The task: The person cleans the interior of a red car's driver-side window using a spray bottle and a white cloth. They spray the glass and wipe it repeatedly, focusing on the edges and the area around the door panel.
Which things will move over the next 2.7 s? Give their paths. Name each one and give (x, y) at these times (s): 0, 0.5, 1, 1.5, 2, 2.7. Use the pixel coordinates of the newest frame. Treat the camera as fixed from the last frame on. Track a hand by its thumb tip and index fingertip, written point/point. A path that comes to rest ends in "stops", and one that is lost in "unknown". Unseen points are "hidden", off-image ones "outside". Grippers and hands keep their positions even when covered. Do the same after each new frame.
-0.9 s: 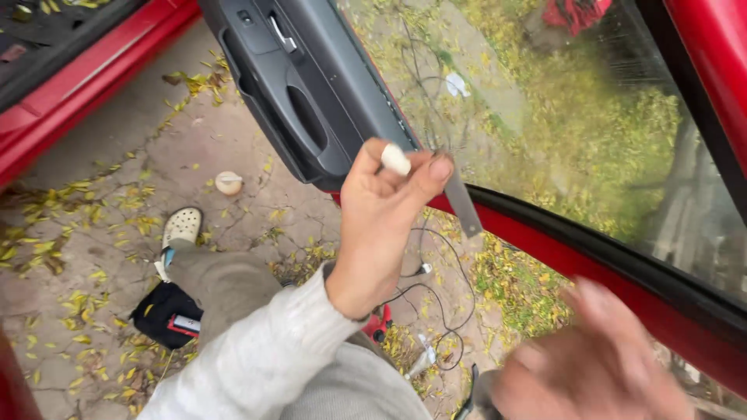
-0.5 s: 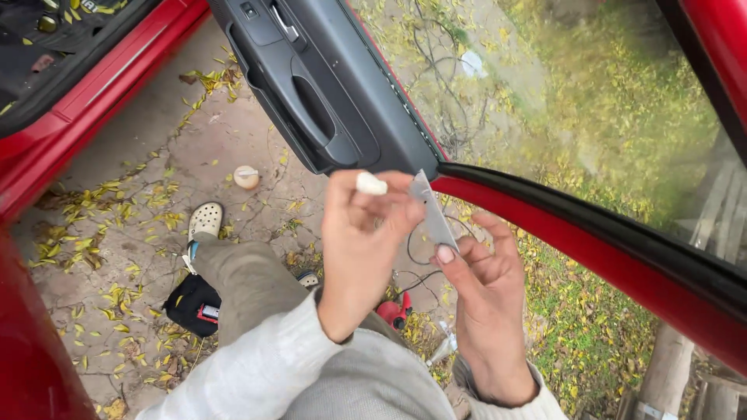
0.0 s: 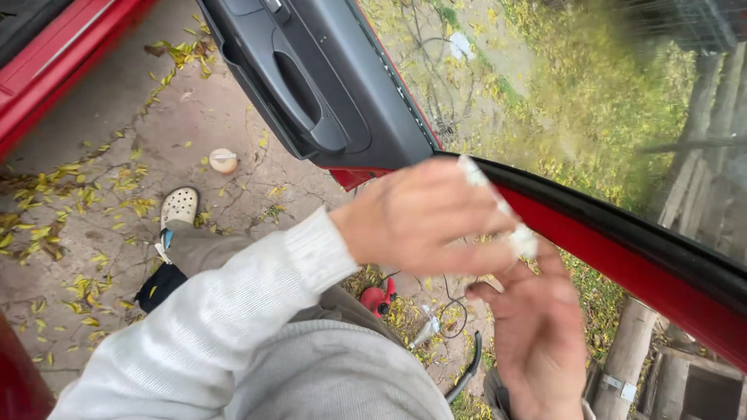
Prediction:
flat metal utility blade: hidden hidden hidden hidden (597, 151) (499, 177)
left hand: (490, 246)/(508, 249) (542, 190)/(566, 182) (505, 177)/(516, 177) (519, 179)/(521, 175) (563, 159)/(555, 139) (503, 177)/(458, 142)
right hand: (539, 283)/(529, 244) (524, 319)/(525, 303) (556, 337)/(580, 326) (566, 361)/(591, 361) (563, 375)/(597, 381) (465, 220)/(519, 233)

